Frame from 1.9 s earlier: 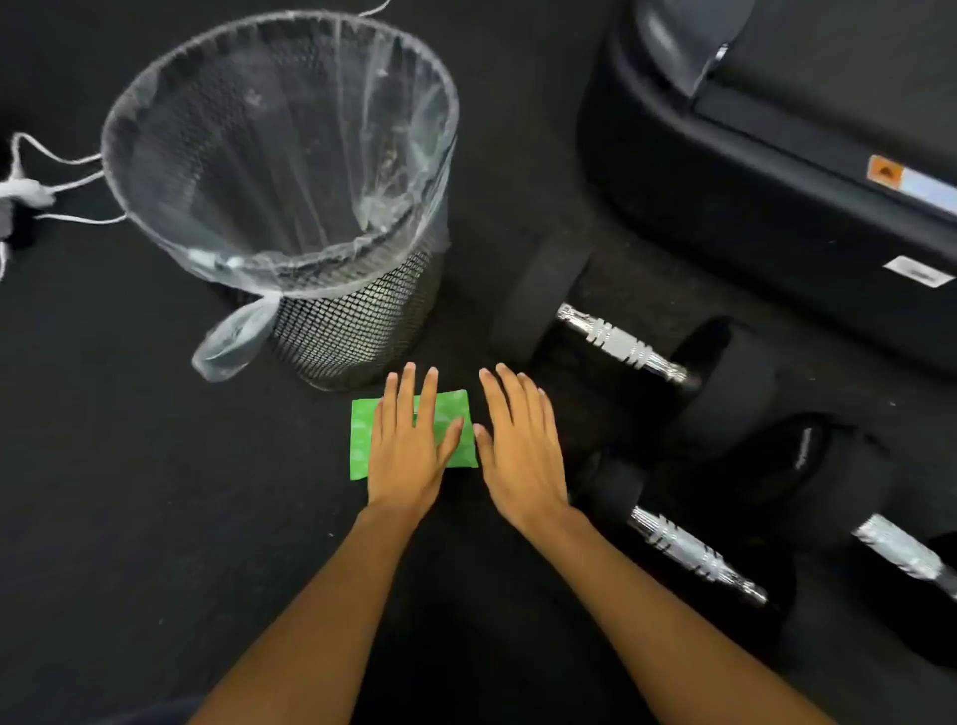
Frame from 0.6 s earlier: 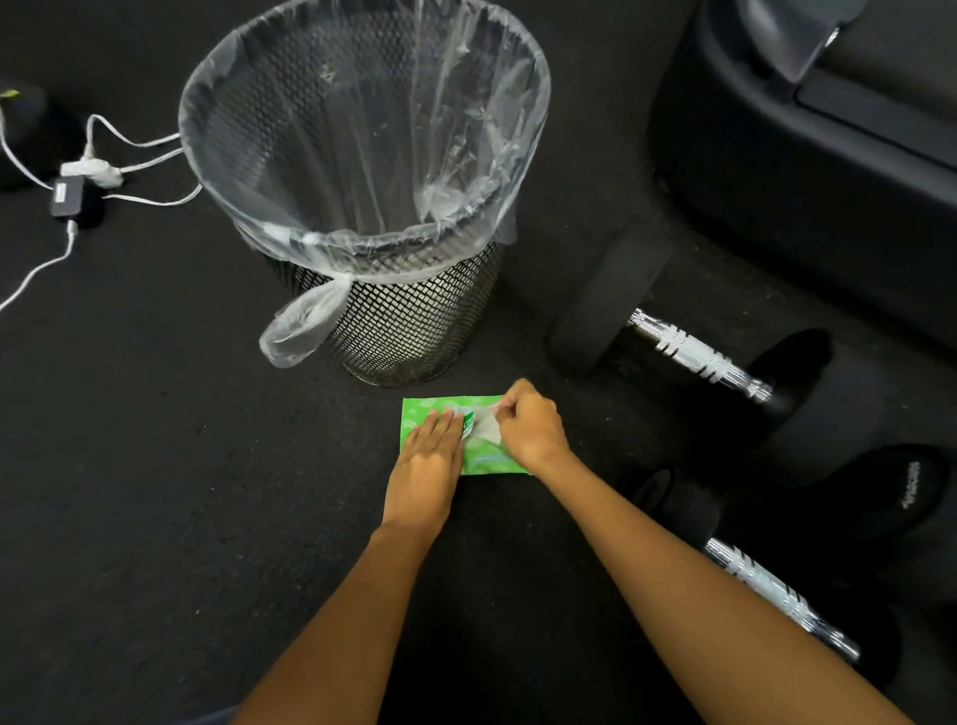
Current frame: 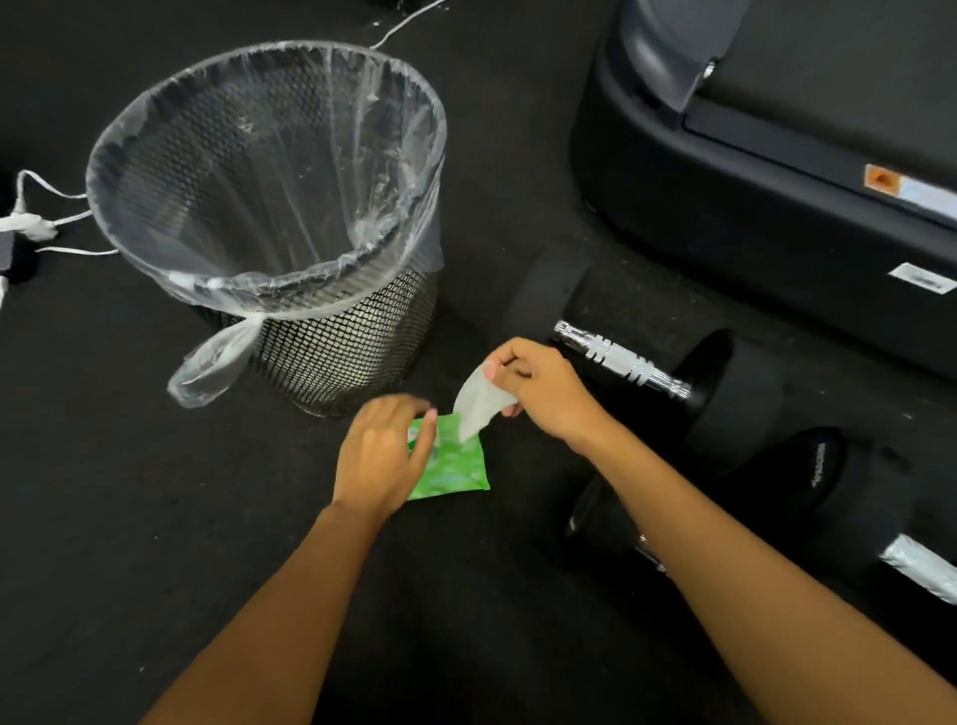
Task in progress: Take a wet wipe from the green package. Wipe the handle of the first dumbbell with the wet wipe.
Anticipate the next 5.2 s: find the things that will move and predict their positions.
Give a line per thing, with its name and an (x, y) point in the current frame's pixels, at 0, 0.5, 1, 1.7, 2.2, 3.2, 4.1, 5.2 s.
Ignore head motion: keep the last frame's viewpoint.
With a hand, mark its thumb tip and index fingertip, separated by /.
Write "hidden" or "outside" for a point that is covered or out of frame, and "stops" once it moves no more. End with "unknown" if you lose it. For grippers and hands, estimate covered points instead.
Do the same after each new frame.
white wet wipe: (480, 399) (602, 319) (609, 303) (574, 338) (570, 330) (593, 340) (595, 347) (573, 333)
left hand: (434, 414)/(426, 413) (596, 287)/(609, 271) (599, 291)/(611, 280) (568, 274)/(578, 248) stops
right hand: (488, 370)/(487, 375) (623, 289)/(605, 287) (614, 306)/(651, 284) (569, 342)/(579, 311) (574, 332)/(575, 309) (593, 336)/(592, 325) (602, 348)/(600, 321) (580, 331)/(578, 325)

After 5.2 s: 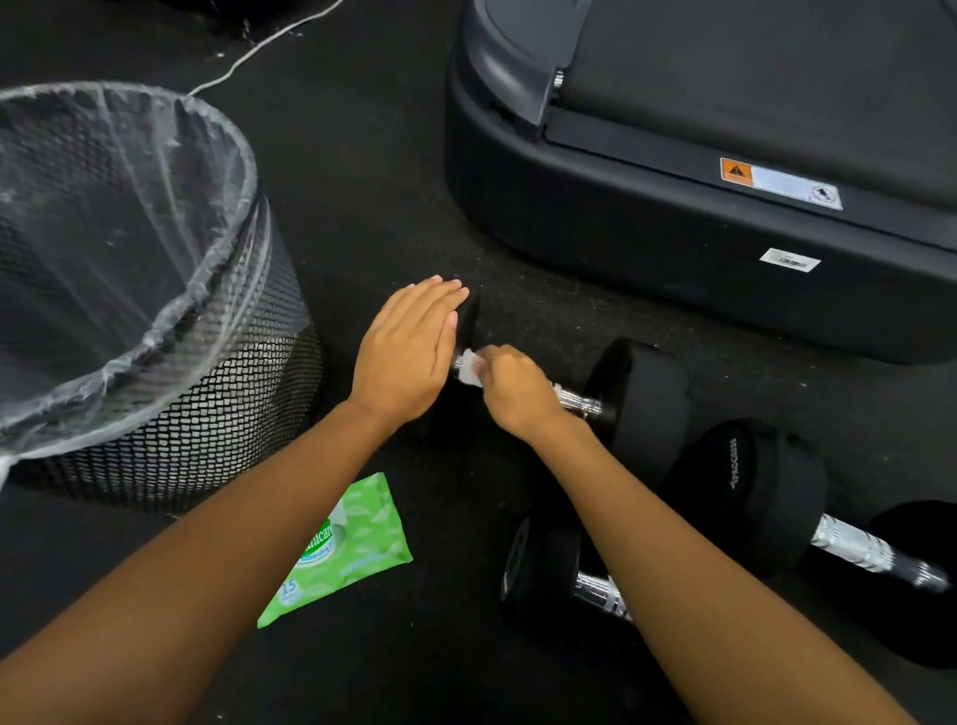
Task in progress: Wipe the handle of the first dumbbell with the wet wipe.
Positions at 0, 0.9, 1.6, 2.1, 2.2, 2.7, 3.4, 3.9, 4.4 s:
white wet wipe: (474, 368) (494, 374) (483, 378) (478, 377) (497, 383) (492, 379) (467, 372) (475, 367) (470, 364)
right hand: (479, 365)/(479, 357) (495, 363)/(495, 348) (497, 387)/(483, 345) (484, 378)/(480, 343) (505, 378)/(502, 345) (498, 385)/(492, 360) (472, 373)/(470, 348) (487, 363)/(483, 356) (477, 360)/(472, 355)

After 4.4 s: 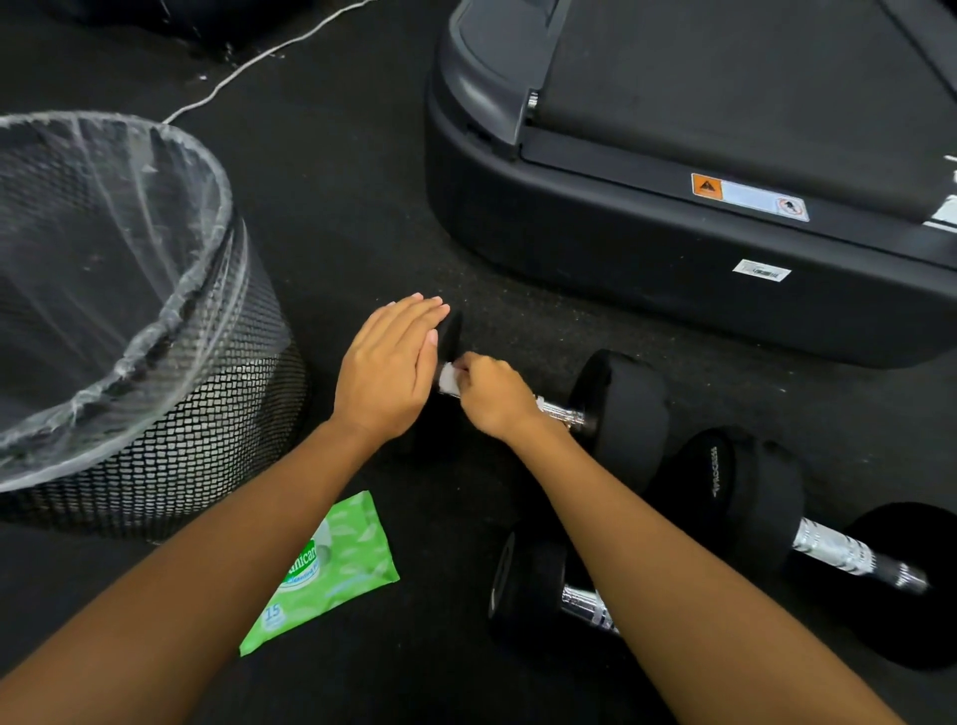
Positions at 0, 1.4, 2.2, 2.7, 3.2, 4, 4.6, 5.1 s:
white wet wipe: (453, 380) (459, 388) (468, 385) (458, 384) (458, 385) (474, 396) (465, 389) (459, 388)
right hand: (460, 375)/(456, 370) (463, 410)/(466, 377) (471, 370)/(478, 369) (467, 366)/(475, 365) (471, 374)/(468, 367) (486, 423)/(476, 386) (478, 382)/(475, 371) (472, 394)/(467, 358)

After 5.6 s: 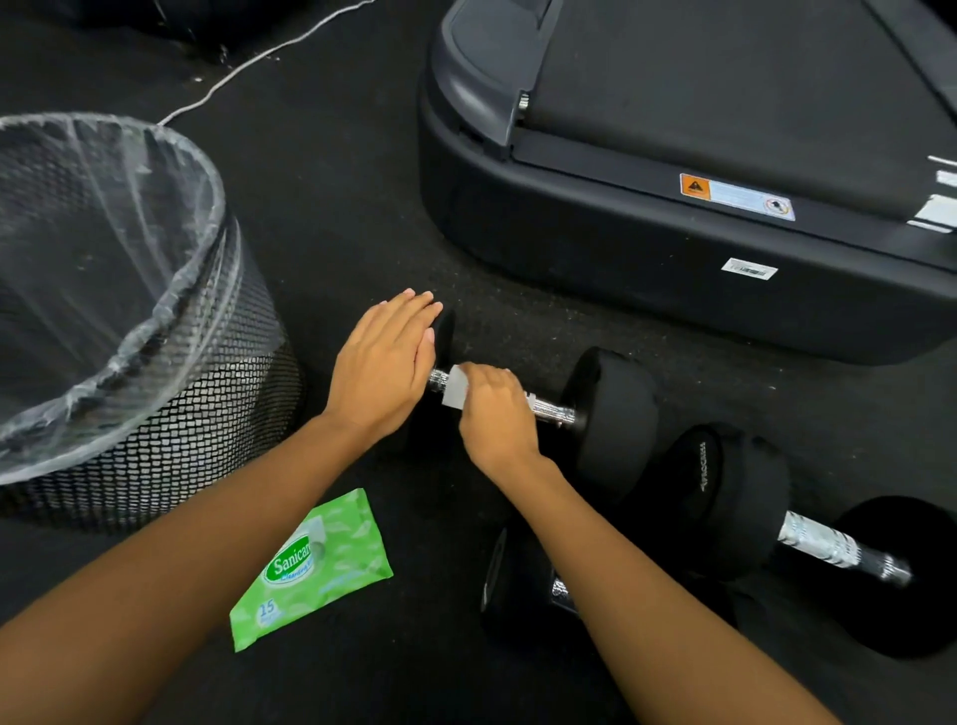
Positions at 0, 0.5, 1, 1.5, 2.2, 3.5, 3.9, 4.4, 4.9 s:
white wet wipe: (458, 387) (462, 385) (447, 383) (447, 382) (456, 392) (461, 382) (451, 388) (476, 395) (442, 383)
right hand: (468, 403)/(462, 358) (475, 392)/(470, 360) (461, 390)/(454, 368) (455, 380)/(454, 369) (475, 428)/(466, 387) (474, 384)/(474, 377) (456, 393)/(457, 361) (477, 403)/(479, 367) (454, 377)/(454, 379)

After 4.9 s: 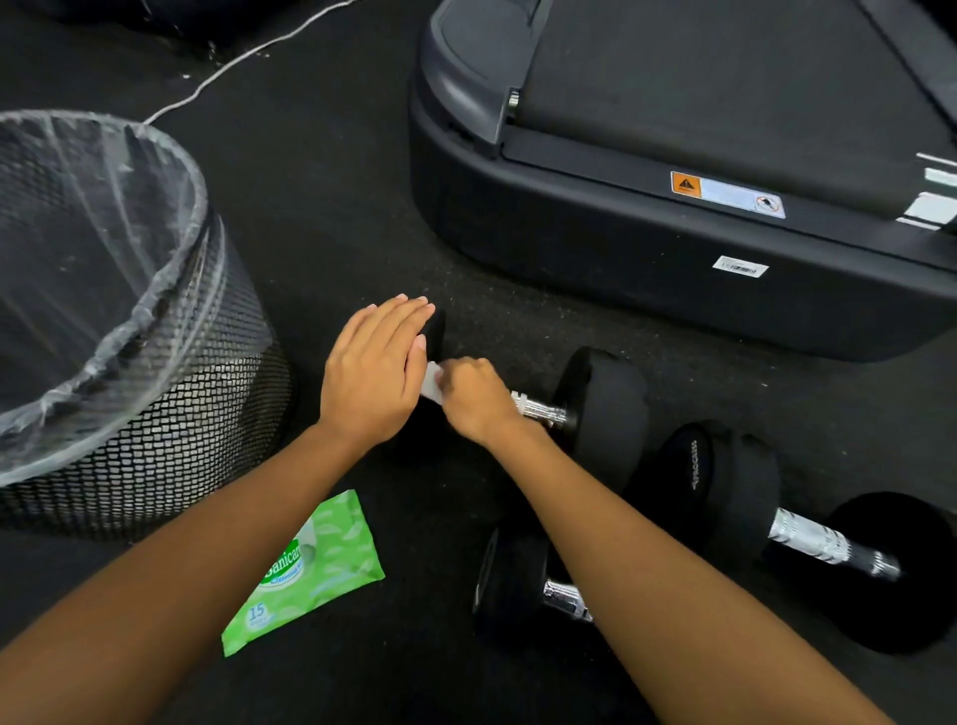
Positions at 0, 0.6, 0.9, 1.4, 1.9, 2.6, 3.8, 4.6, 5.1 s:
white wet wipe: (434, 383) (436, 384) (442, 377) (440, 380) (440, 379) (452, 386) (498, 412) (552, 416) (534, 406)
left hand: (416, 332)/(422, 301) (417, 332)/(421, 302) (417, 332)/(421, 301) (418, 332)/(422, 302) (417, 332)/(423, 301) (416, 334)/(422, 302) (455, 425)/(487, 382) (546, 410)/(558, 390) (538, 392)/(538, 390)
right hand: (445, 377)/(445, 379) (444, 385)/(442, 366) (454, 371)/(456, 375) (446, 372)/(448, 369) (455, 372)/(457, 372) (459, 381)/(458, 365) (521, 404)/(506, 376) (604, 366)/(602, 348) (604, 366)/(603, 347)

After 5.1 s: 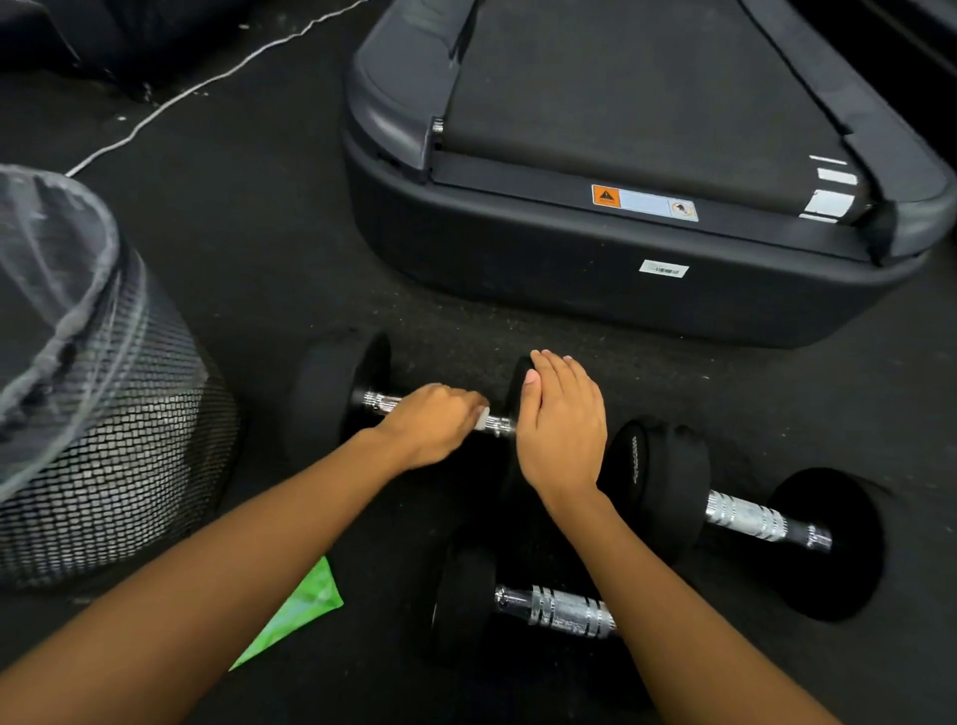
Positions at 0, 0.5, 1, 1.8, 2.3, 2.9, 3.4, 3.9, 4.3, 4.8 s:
white wet wipe: (480, 417) (490, 425) (491, 428) (499, 433) (490, 418) (492, 423) (479, 415) (483, 429) (469, 425) (468, 422)
left hand: (482, 402)/(485, 400) (492, 420)/(497, 413) (490, 432)/(498, 405) (476, 456)/(491, 432) (487, 411)/(481, 417) (488, 404)/(484, 409) (484, 396)/(472, 414) (489, 433)/(492, 406) (471, 431)/(467, 418) (459, 442)/(468, 417)

